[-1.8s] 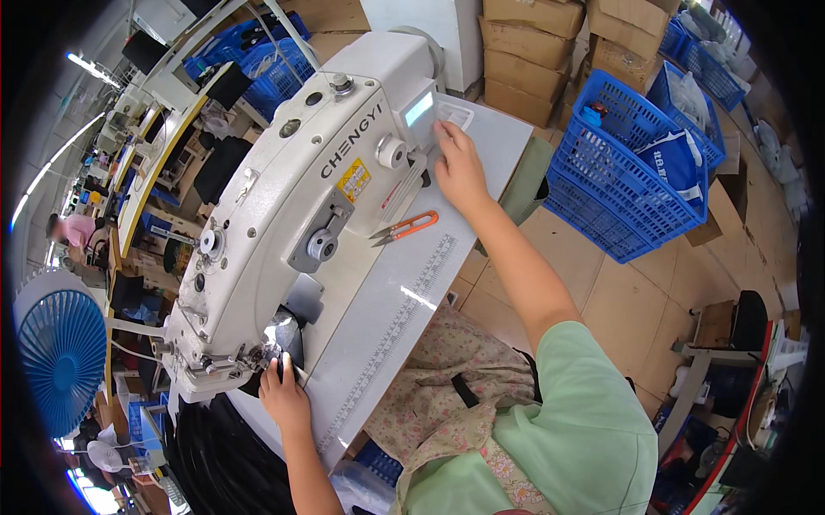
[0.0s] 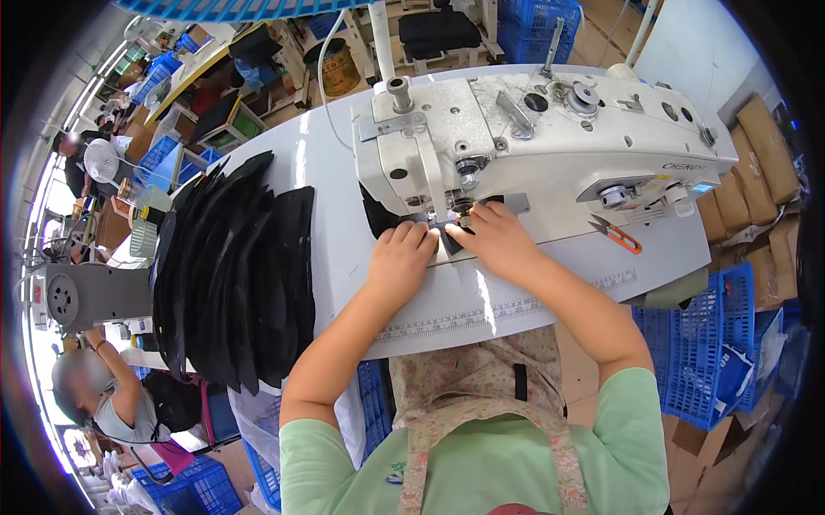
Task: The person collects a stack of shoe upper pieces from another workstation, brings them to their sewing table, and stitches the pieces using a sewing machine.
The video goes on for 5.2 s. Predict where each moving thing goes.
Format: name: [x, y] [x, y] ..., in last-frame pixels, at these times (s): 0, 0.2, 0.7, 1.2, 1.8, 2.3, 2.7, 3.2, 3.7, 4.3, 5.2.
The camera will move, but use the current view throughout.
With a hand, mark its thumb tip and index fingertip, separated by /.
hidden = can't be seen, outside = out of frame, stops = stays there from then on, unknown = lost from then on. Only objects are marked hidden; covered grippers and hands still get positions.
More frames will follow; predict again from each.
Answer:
black shoe upper piece: [419, 224] [415, 222] [414, 220] [414, 219] [411, 218] [406, 218] [401, 212] [393, 209] [385, 207] stops
left hand: [423, 252]/[435, 233] [426, 248]/[436, 229] [424, 249]/[436, 231] [428, 249]/[433, 231] [422, 247]/[430, 236] [418, 237]/[427, 232] [417, 233]/[423, 225] [415, 226]/[413, 224] stops
right hand: [471, 241]/[451, 229] [473, 238]/[452, 225] [473, 240]/[454, 225] [473, 239]/[454, 223] [475, 240]/[467, 233] [472, 238]/[460, 229] [470, 236]/[462, 228] [469, 227]/[464, 224] stops

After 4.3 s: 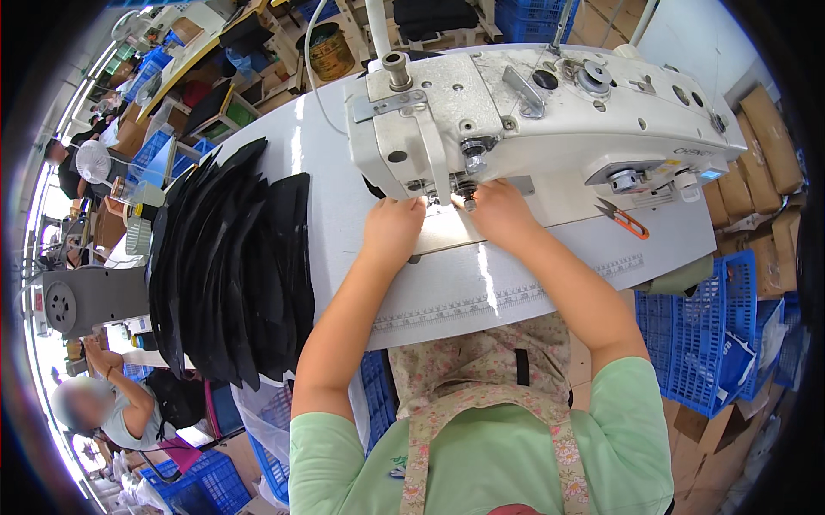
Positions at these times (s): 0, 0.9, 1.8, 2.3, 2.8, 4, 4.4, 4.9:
black shoe upper piece: [379, 192] [378, 192] [306, 158] [328, 182] [163, 410] hidden hidden hidden
left hand: [415, 213]/[415, 209] [413, 211]/[414, 207] [353, 227]/[356, 212] [329, 212]/[317, 208] [125, 473]/[96, 442] [404, 213]/[397, 211] [414, 197]/[407, 199] [409, 196]/[406, 197]
right hand: [476, 212]/[471, 209] [475, 212]/[468, 206] [472, 205]/[473, 196] [473, 201]/[476, 196] [473, 192]/[471, 184] [470, 203]/[471, 193] stops

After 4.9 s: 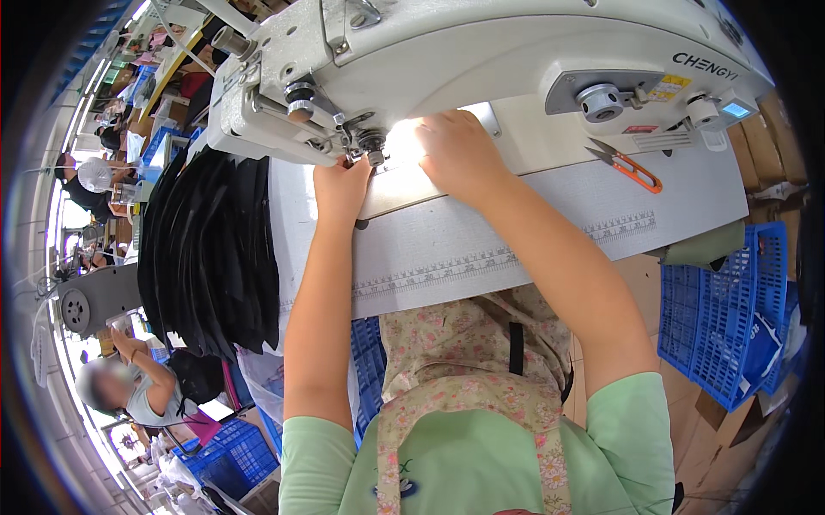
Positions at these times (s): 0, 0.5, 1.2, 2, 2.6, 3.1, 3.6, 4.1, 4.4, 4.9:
silver thread tension knob: [299, 102] [299, 102] [299, 102] [355, 90] [348, 88] [355, 85] [336, 93] [337, 92] [326, 94] [325, 92]
left hand: [365, 156]/[364, 157] [370, 156]/[367, 163] [395, 140]/[388, 130] [383, 145]/[380, 140] [380, 146]/[377, 142] [383, 147]/[380, 144] [376, 146]/[373, 140] stops
right hand: [429, 154]/[423, 142] [433, 152]/[426, 141] [353, 205]/[347, 180] [341, 122]/[369, 122] [334, 111]/[378, 121] [338, 93]/[352, 131] [319, 112]/[361, 124] [319, 111]/[372, 121] [317, 111]/[341, 152] [326, 113]/[362, 127]

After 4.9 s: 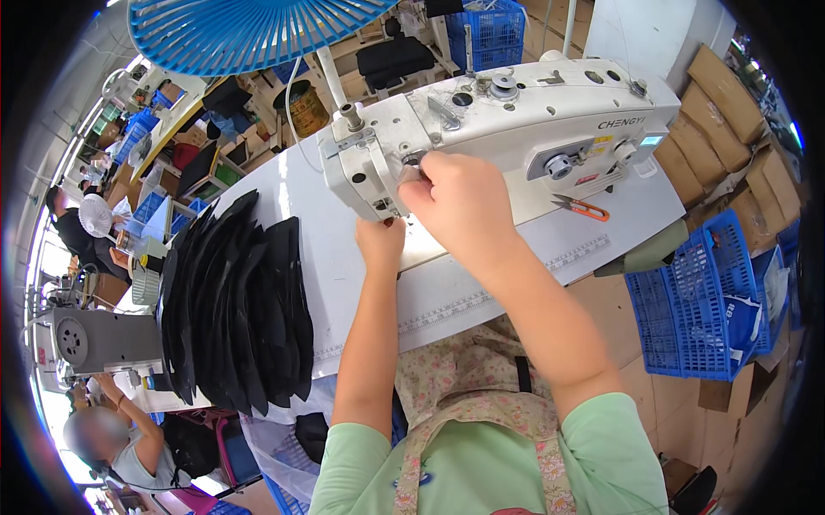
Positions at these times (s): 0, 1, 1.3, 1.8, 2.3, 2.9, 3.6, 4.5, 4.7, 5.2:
left hand: [396, 214]/[392, 208] [395, 218]/[391, 207] [398, 215]/[394, 206] [394, 217]/[389, 209] [392, 218]/[388, 212] [407, 221]/[396, 227] [406, 225]/[398, 235] [392, 275]/[389, 274] [400, 269]/[398, 268] [352, 208]/[354, 209]
right hand: [410, 178]/[431, 189] [404, 172]/[415, 192] [412, 183]/[435, 191] [411, 187]/[432, 192] [397, 203]/[421, 219] [346, 234]/[384, 181] [369, 239]/[374, 226] [420, 252]/[404, 237] [424, 248]/[410, 233] [415, 251]/[408, 234]

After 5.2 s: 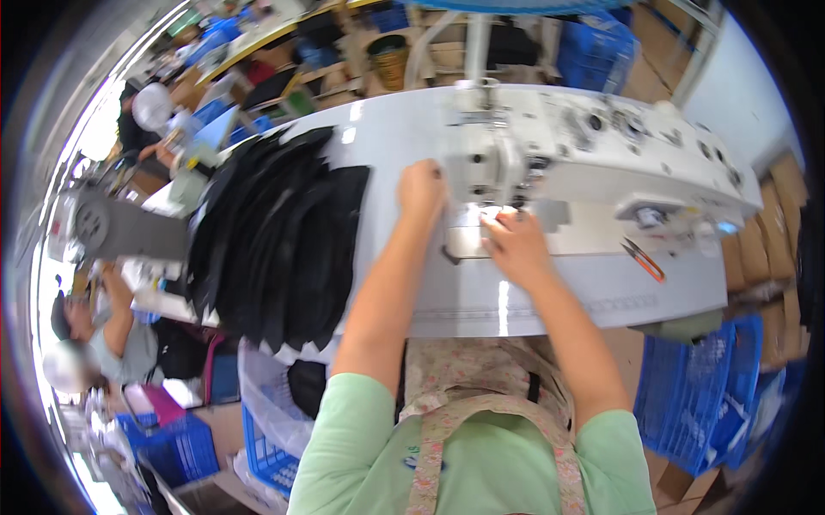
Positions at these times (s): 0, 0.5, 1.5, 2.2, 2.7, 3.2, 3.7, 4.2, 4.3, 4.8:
black shoe upper piece: hidden [209, 217] [204, 235] [342, 107] [510, 88] [466, 216] [464, 220] stops
left hand: [437, 175]/[438, 177] [164, 245]/[163, 247] [170, 272]/[173, 276] [311, 101]/[305, 104] [450, 148]/[453, 144] [468, 207]/[461, 189] [476, 223]/[470, 207] stops
right hand: [487, 241]/[486, 222] [505, 238]/[506, 227] [505, 233]/[505, 223] [501, 238]/[499, 233] [519, 199]/[521, 197] [526, 232]/[523, 226] [514, 235]/[516, 228] stops

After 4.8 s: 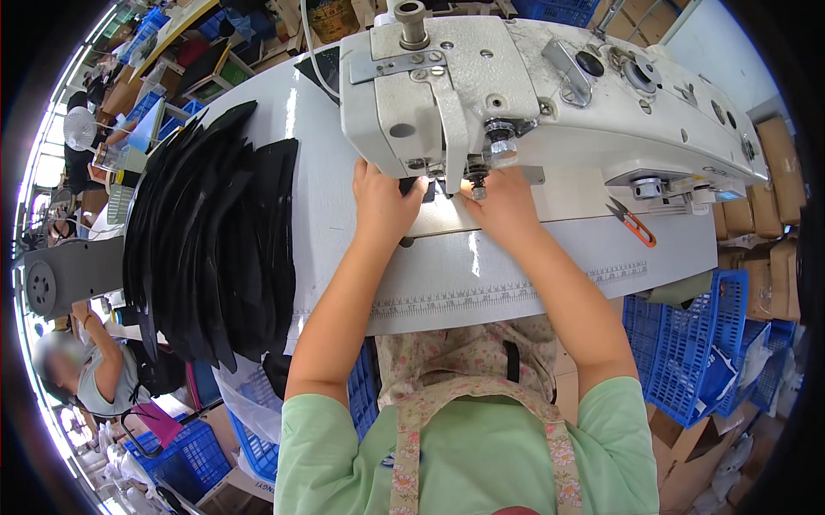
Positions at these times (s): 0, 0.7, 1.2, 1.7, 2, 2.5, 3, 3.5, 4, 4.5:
black shoe upper piece: [412, 187] [410, 187] [407, 185] [406, 181] [406, 182] [404, 180] [403, 182] [344, 54] [381, 25] [379, 177]
left hand: [418, 185]/[414, 166] [416, 192]/[409, 176] [418, 188]/[412, 171] [413, 182]/[409, 161] [412, 181]/[408, 162] [411, 176]/[403, 169] [410, 175]/[403, 171] [402, 145]/[397, 132] [321, 16]/[330, 3] [360, 174]/[360, 151]
right hand: [470, 201]/[472, 196] [478, 205]/[475, 201] [477, 203]/[476, 200] [472, 199]/[473, 198] [472, 198]/[473, 197] [466, 200]/[456, 184] [468, 198]/[453, 182] [474, 183]/[478, 180] [469, 106]/[475, 105] [519, 133]/[514, 126]

